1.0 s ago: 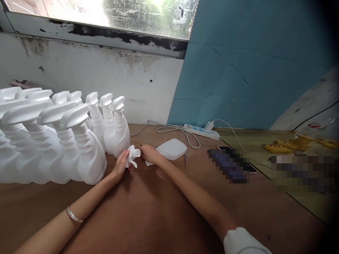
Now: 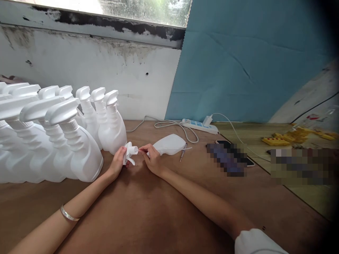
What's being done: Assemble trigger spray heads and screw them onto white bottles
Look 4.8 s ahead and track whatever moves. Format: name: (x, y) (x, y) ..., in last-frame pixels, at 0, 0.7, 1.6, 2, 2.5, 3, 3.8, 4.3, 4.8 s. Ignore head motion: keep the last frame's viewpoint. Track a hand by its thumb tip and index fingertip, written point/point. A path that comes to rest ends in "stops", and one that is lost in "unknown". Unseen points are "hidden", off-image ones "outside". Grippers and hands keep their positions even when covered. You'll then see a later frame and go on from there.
white trigger spray head: (130, 153) (130, 155) (127, 151) (128, 154) (124, 157) (120, 156) stops
white plastic bottle: (168, 145) (168, 145) (168, 145) (166, 146) (175, 141) (188, 134) stops
thin white dip tube: (167, 150) (163, 150) (156, 141) (160, 148) (153, 147) (154, 143) stops
left hand: (127, 147)/(128, 153) (129, 148)/(128, 155) (124, 146)/(126, 152) (126, 149)/(127, 155) (121, 151)/(122, 157) (117, 151)/(118, 156) stops
right hand: (141, 151)/(140, 151) (140, 152)/(139, 154) (152, 157)/(145, 154) (170, 154)/(166, 142) (174, 147)/(175, 139) (187, 140)/(193, 132) (191, 140)/(196, 132) stops

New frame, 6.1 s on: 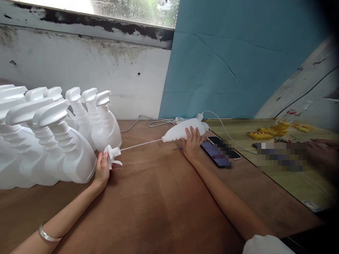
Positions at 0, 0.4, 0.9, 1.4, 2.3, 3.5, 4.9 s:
white trigger spray head: (113, 156) (118, 157) (123, 161) (118, 158) (115, 156) (112, 156) (111, 155)
white plastic bottle: (184, 130) (174, 134) (157, 142) (150, 150) (150, 149) (150, 146) (149, 144)
left hand: (107, 152)/(110, 156) (115, 152)/(117, 157) (123, 156)/(125, 160) (124, 156)/(123, 156) (119, 154)/(119, 155) (117, 153)/(117, 154) (116, 153)/(115, 154)
right hand: (181, 137)/(186, 129) (171, 143)/(175, 133) (154, 152)/(156, 141) (149, 158)/(152, 147) (165, 153)/(162, 143) (163, 147)/(167, 135) (165, 146)/(167, 144)

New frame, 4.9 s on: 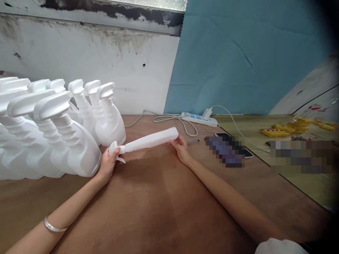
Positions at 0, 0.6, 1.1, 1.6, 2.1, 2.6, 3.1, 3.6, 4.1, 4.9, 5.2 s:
right hand: (171, 141)/(173, 140) (172, 138)/(173, 142) (172, 138)/(173, 143) (175, 137)/(174, 143) (170, 143)/(172, 137) (171, 140)/(174, 140) (174, 139)/(170, 135) (167, 148)/(168, 134) (167, 146)/(168, 133) (169, 140)/(170, 140) (169, 140)/(170, 139)

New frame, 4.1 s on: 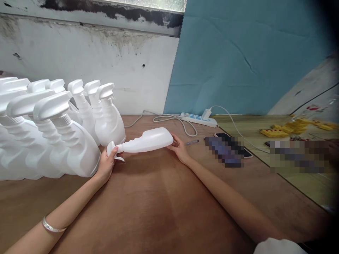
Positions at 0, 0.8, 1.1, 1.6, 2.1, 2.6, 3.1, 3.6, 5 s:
white trigger spray head: (113, 150) (114, 150) (114, 150) (115, 151) (115, 151) (115, 151) (114, 149) (114, 149) (117, 159)
white plastic bottle: (151, 140) (152, 142) (152, 143) (152, 144) (152, 145) (153, 146) (152, 143) (153, 144) (156, 148)
left hand: (119, 147)/(117, 146) (120, 147)/(118, 147) (120, 147)/(118, 148) (120, 147)/(119, 148) (120, 148)/(119, 148) (120, 148)/(120, 149) (118, 147)/(117, 147) (119, 148)/(117, 148) (120, 149)/(124, 148)
right hand: (166, 146)/(168, 133) (169, 141)/(169, 141) (169, 140)/(170, 139) (169, 140)/(168, 139) (169, 140)/(166, 141) (171, 138)/(170, 145) (171, 139)/(168, 140) (164, 152)/(169, 137) (169, 146)/(175, 139)

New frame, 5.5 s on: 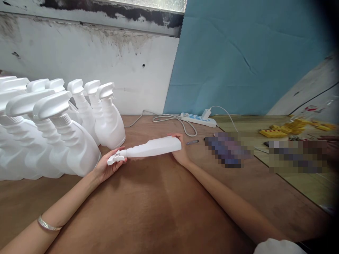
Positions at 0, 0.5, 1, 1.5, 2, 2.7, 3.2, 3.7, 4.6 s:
white trigger spray head: (116, 158) (122, 158) (121, 158) (119, 159) (121, 161) (120, 159) (119, 155) (122, 163) (122, 163)
left hand: (118, 150)/(125, 148) (119, 167)/(126, 143) (131, 159)/(129, 155) (130, 159)/(128, 155) (130, 161)/(128, 155) (130, 157)/(128, 162) (131, 157)/(130, 157) (132, 163)/(130, 159) (130, 161)/(130, 159)

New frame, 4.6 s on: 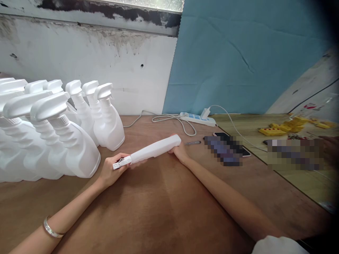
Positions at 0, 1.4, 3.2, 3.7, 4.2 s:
white trigger spray head: (121, 163) (127, 171) (169, 108) (156, 103) (132, 106)
white plastic bottle: (157, 148) (159, 151) (155, 145) (148, 142) (130, 145)
left hand: (129, 162)/(130, 159) (135, 170)/(136, 161) unknown
right hand: (170, 148)/(170, 139) (171, 148)/(170, 141) (157, 112)/(156, 115) (140, 131)/(143, 126) (125, 158)/(132, 137)

